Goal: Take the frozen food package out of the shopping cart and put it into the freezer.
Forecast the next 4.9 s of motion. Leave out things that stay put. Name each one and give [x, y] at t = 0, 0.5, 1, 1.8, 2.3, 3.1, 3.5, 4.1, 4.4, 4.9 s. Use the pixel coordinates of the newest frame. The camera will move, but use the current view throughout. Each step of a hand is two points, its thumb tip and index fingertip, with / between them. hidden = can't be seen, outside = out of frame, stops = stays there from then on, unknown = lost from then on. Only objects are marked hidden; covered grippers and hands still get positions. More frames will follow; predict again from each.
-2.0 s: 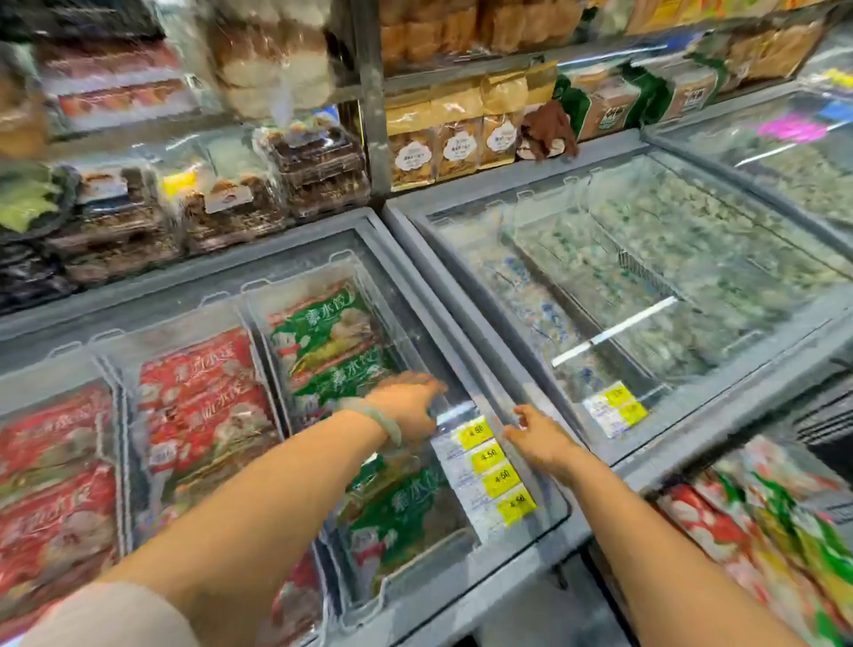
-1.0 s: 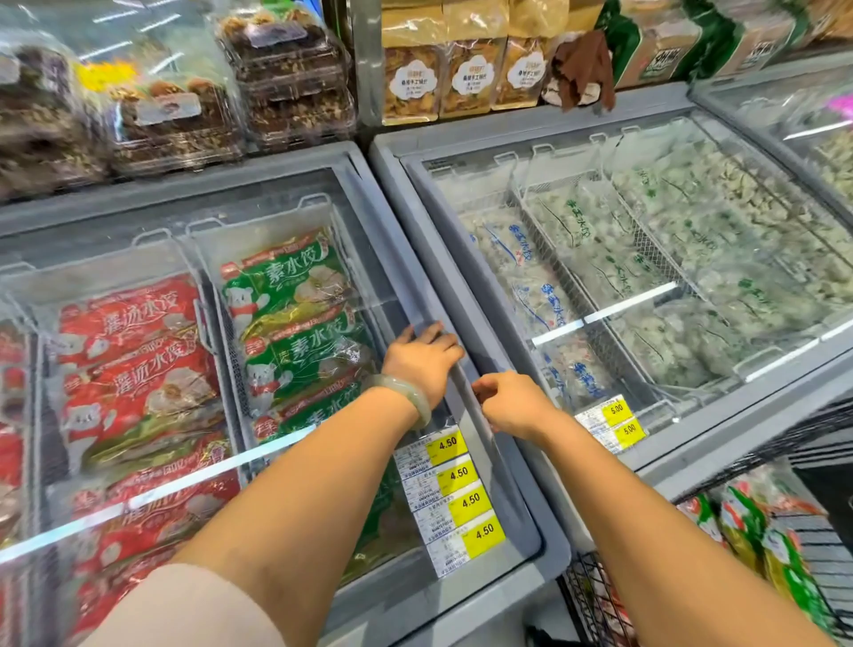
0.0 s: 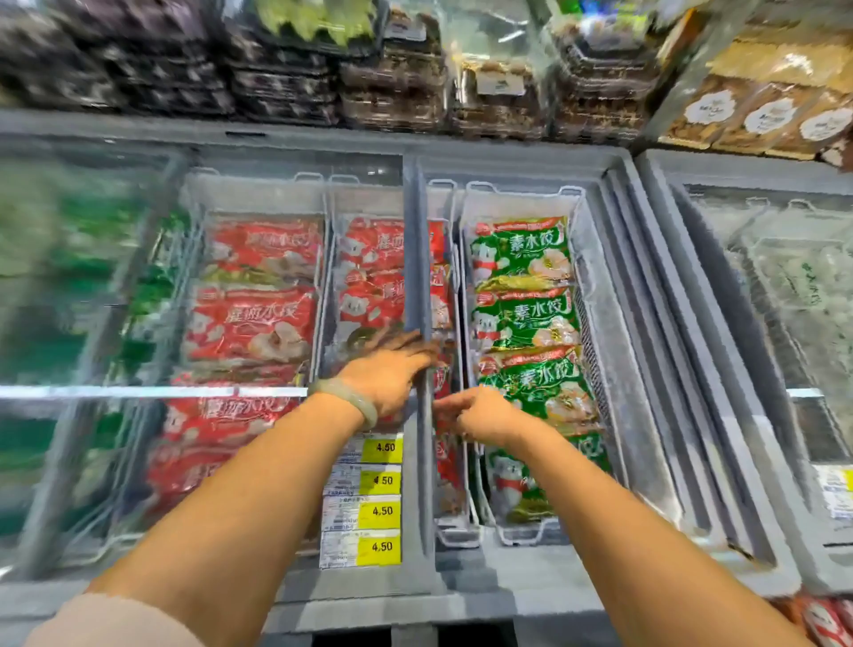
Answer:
sliding glass freezer lid: [240, 358] [77, 368] outside outside outside hidden hidden hidden hidden hidden
black wire shopping cart: [820, 620] [820, 620] [820, 620] [820, 620] [820, 620] [820, 620] outside outside outside outside
left hand: [412, 372]/[444, 355] [266, 402]/[274, 352] [136, 405]/[157, 365] [93, 402]/[110, 356] [320, 401]/[333, 398] outside outside outside outside outside
right hand: [467, 425]/[435, 413] [305, 423]/[268, 410] [224, 421]/[227, 404] [281, 427]/[283, 420] [505, 491]/[490, 489] outside outside outside outside outside

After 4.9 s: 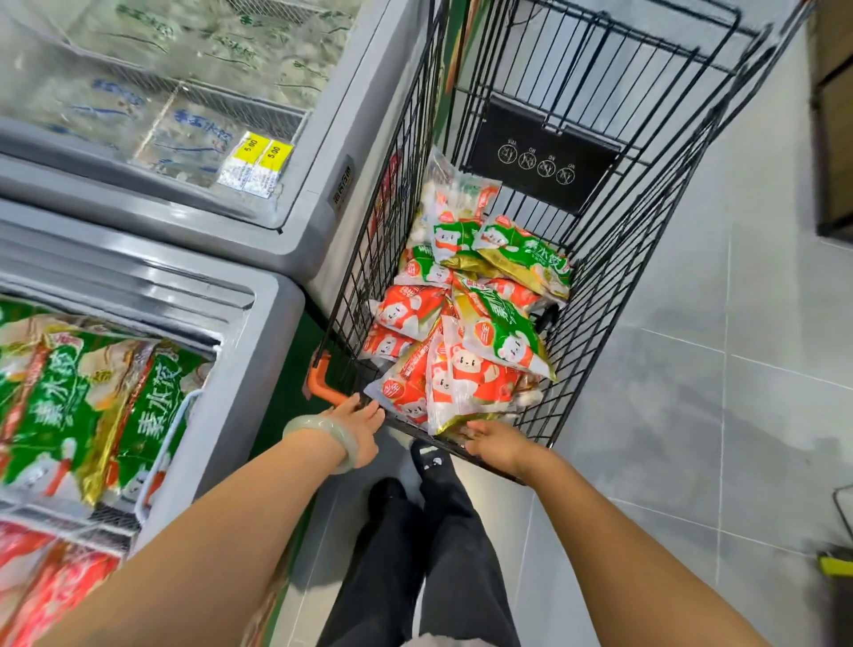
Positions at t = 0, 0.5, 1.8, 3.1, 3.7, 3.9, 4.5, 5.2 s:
black wire shopping cart: [513, 227] [509, 270] [497, 273] stops
green dumpling bag: [503, 330] [503, 330] [474, 371] [381, 433] outside outside outside [127, 448]
green dumpling bag: [524, 257] [524, 257] [536, 277] [511, 384] [189, 638] [81, 641] outside outside
left hand: [371, 443]/[378, 409] [356, 488]/[362, 448] [441, 351]/[431, 366] [330, 402]/[353, 395] outside outside outside outside/[25, 510]
right hand: [469, 445]/[463, 426] [489, 439]/[503, 398] [507, 333]/[500, 321] [486, 345]/[473, 337] [260, 435]/[262, 467] [143, 450]/[150, 462] outside outside

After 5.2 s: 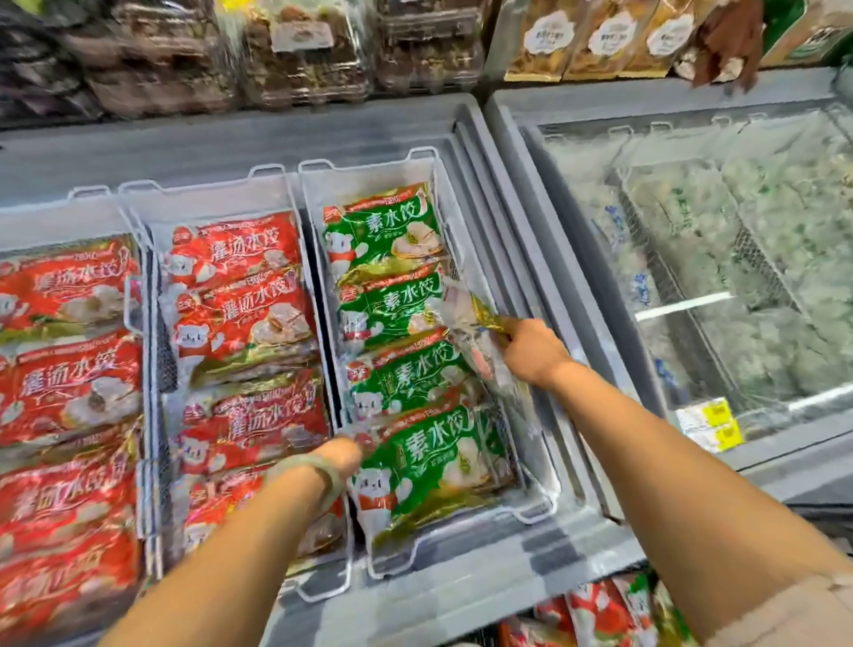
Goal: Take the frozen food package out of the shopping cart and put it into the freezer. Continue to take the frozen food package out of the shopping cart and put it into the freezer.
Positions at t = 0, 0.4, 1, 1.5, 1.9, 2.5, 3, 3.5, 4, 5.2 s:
green dumpling bag: [482, 344] [433, 295] [390, 305] [397, 297] stops
green dumpling bag: [689, 612] [689, 612] [689, 612] [689, 612] [689, 612] [689, 612] [689, 612] [689, 612] [689, 612] [727, 646]
left hand: [373, 441]/[368, 447] [346, 372]/[346, 379] [351, 340]/[344, 312] [372, 354]/[359, 329] [378, 431]/[353, 377] [401, 486]/[378, 410] [395, 494]/[394, 439] [549, 637]/[562, 574] outside/[667, 638] [715, 637]/[727, 646]
right hand: [493, 332]/[485, 328] [470, 300]/[445, 276] [436, 355]/[422, 323] [438, 350]/[435, 320] [409, 443]/[404, 410] [436, 481]/[426, 425] [506, 497]/[508, 463] outside outside outside

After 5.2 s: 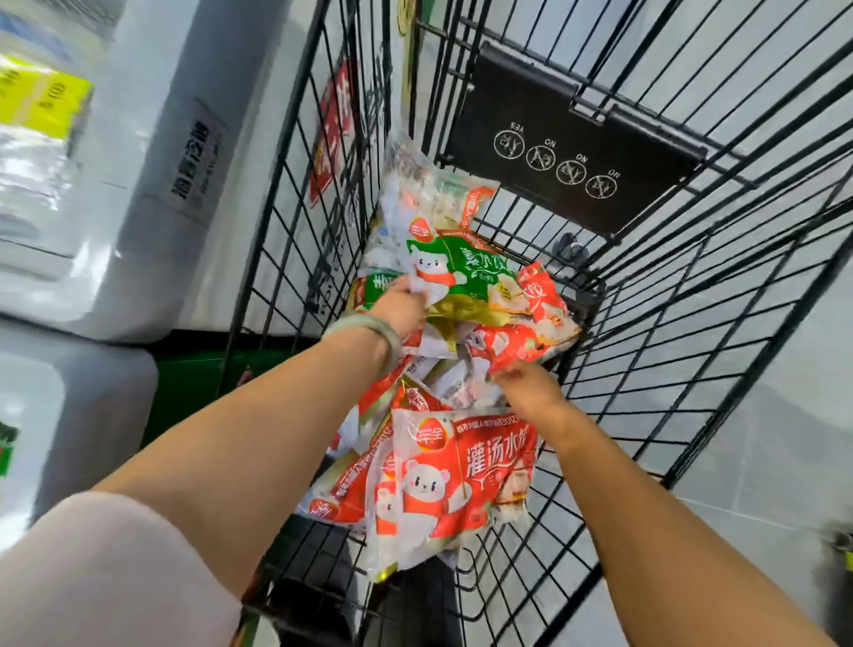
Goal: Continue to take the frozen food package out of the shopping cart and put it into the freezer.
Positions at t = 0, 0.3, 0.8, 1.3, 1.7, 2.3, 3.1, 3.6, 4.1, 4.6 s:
green dumpling bag: [464, 276] [434, 278] [178, 415] outside outside outside outside outside outside outside
left hand: [429, 292]/[438, 289] [425, 285]/[442, 279] outside unknown
right hand: [501, 374]/[493, 380] [511, 349]/[507, 362] [351, 397]/[312, 457] outside unknown

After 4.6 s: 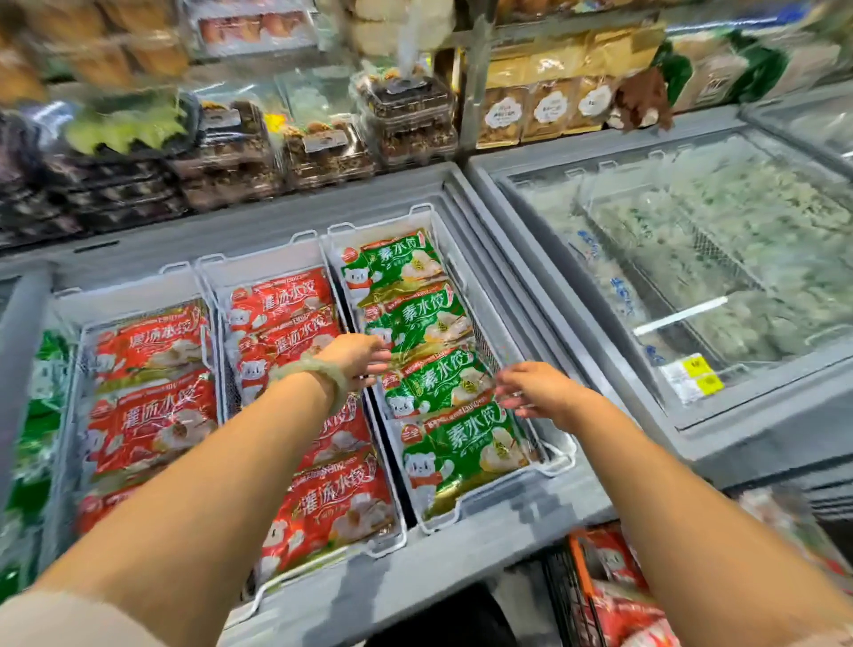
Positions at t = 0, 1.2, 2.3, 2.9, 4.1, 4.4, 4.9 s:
green dumpling bag: hidden [827, 592] [725, 555] [790, 575] [634, 507] [562, 460] [489, 372]
left hand: [385, 348]/[397, 353] [753, 544]/[773, 560] [698, 540]/[692, 548] [767, 546]/[739, 583] [641, 499]/[638, 503] [550, 450]/[563, 461] [445, 351]/[461, 369]
right hand: [505, 382]/[498, 389] outside [751, 610]/[748, 604] [796, 600]/[816, 602] [676, 547]/[663, 525] [624, 473]/[600, 492] [560, 377]/[540, 385]

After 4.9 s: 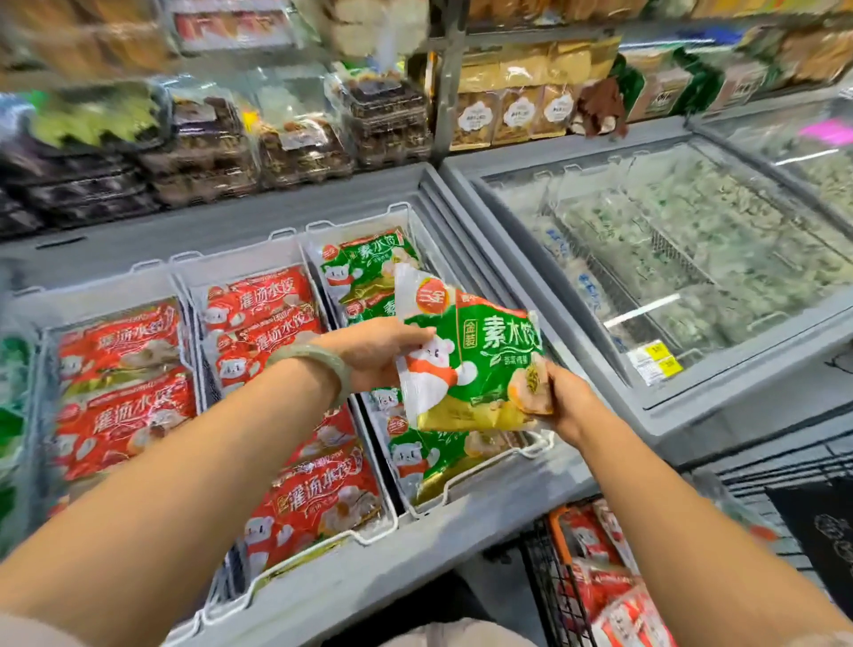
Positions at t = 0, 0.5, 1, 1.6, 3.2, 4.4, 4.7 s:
green dumpling bag: [473, 358] [424, 387] [422, 374] stops
red dumpling bag: [633, 620] [633, 620] [633, 620] [633, 620] [633, 620] [731, 630] [779, 584]
left hand: [436, 334]/[450, 351] [379, 377]/[378, 391] [358, 352]/[361, 367] [397, 357]/[404, 361] [651, 630]/[638, 626] [778, 626]/[773, 630] [815, 575]/[810, 586]
right hand: [538, 360]/[520, 368] [482, 340]/[477, 343] [476, 349]/[477, 349] [496, 381]/[494, 382] outside outside outside

